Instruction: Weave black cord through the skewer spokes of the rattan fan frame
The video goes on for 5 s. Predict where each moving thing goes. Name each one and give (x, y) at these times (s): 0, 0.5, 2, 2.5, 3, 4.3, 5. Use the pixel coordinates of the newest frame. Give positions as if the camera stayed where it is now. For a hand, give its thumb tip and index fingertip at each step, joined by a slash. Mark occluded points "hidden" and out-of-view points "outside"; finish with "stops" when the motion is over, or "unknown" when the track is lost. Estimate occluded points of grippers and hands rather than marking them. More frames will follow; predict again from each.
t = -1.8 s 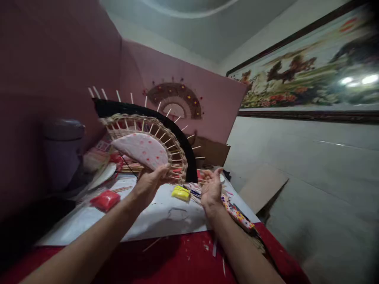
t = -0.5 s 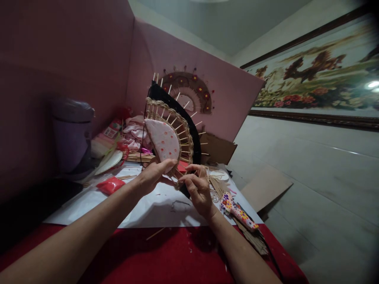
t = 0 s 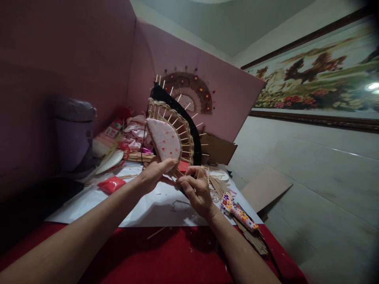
right hand: (185, 183)/(177, 184) (185, 183)/(179, 187) (180, 181)/(174, 174) (181, 180)/(177, 180) (184, 183)/(180, 182) (182, 182)/(177, 182) (184, 187)/(178, 174)

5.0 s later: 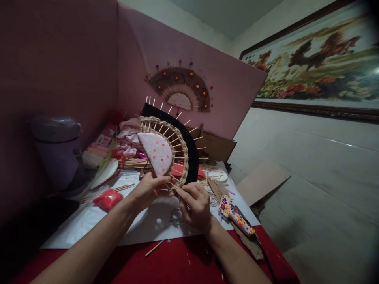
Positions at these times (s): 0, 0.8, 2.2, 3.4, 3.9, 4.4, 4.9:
right hand: (181, 200)/(175, 188) (179, 201)/(172, 190) (181, 194)/(176, 190) (176, 198)/(170, 192) (185, 192)/(178, 186) (183, 193)/(175, 185) (188, 189)/(182, 182)

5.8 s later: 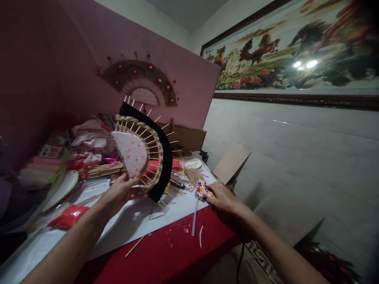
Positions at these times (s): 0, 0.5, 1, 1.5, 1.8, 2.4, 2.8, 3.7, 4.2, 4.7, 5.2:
floral hot glue gun: (205, 191) (206, 186) (220, 171) (182, 183) (174, 184) (170, 184) stops
left hand: (146, 178)/(143, 173) (144, 178)/(140, 172) (143, 176)/(141, 172) (145, 174)/(146, 173) (145, 175)/(148, 176) stops
right hand: (206, 195)/(206, 189) (207, 193)/(207, 186) (215, 174)/(214, 178) (182, 187)/(183, 197) (170, 191)/(178, 205) (166, 192)/(176, 205) (167, 192)/(176, 204) (168, 193)/(177, 204) (170, 191)/(179, 204) (169, 193)/(178, 205) (168, 193)/(175, 204)

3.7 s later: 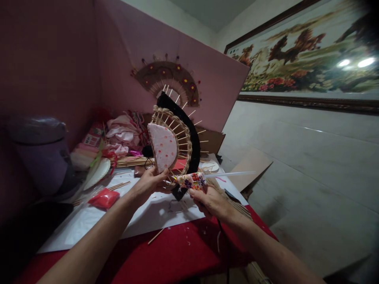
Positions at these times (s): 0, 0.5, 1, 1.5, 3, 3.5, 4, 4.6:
rattan fan frame with black woven band: (174, 142) (173, 142) (173, 142) (173, 142) (169, 142) (168, 141) (167, 141) (164, 139)
floral hot glue gun: (193, 182) (197, 182) (196, 182) (195, 182) (235, 193) (225, 190) (230, 199) (230, 199)
left hand: (171, 170)/(172, 172) (171, 169)/(172, 170) (171, 169)/(172, 171) (171, 170)/(172, 172) (169, 169)/(167, 166) (168, 167)/(167, 164) (167, 167)/(165, 165) (164, 166)/(163, 165)
right hand: (190, 189)/(198, 202) (193, 189)/(200, 203) (191, 190)/(200, 203) (190, 190)/(197, 202) (229, 196)/(227, 193) (225, 196)/(224, 189) (203, 183)/(200, 185) (207, 175)/(202, 175)

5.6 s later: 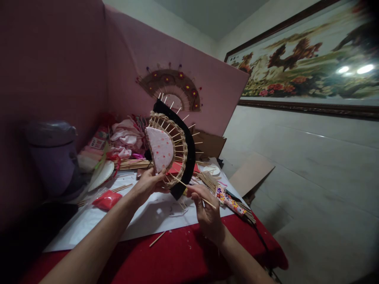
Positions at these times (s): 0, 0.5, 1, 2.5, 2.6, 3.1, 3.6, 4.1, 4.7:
bamboo skewer: (193, 191) (192, 190) (193, 190) (193, 198) (194, 200) (204, 207) (207, 202) (182, 184) (184, 184)
right hand: (195, 195)/(186, 189) (192, 191)/(184, 189) (194, 189)/(186, 187) (195, 204)/(187, 197) (195, 206)/(186, 198) (205, 212)/(196, 205) (205, 202)/(196, 195) (182, 181)/(173, 181) (184, 185)/(175, 184)

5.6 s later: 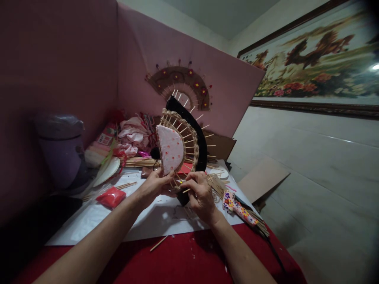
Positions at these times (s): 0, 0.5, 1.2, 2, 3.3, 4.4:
rattan fan frame with black woven band: (181, 144) (180, 142) (190, 136) (187, 138) (181, 140) (163, 133)
bamboo skewer: (191, 189) (191, 188) (195, 193) (194, 196) (204, 190) (203, 177)
left hand: (177, 172)/(178, 173) (177, 172)/(177, 173) (181, 174)/(183, 174) (180, 174)/(182, 172) (177, 170)/(177, 167) (163, 159)/(162, 158)
right hand: (190, 188)/(182, 188) (190, 190)/(181, 187) (195, 190)/(186, 188) (193, 194)/(181, 188) (201, 184)/(198, 180) (212, 183)/(203, 179)

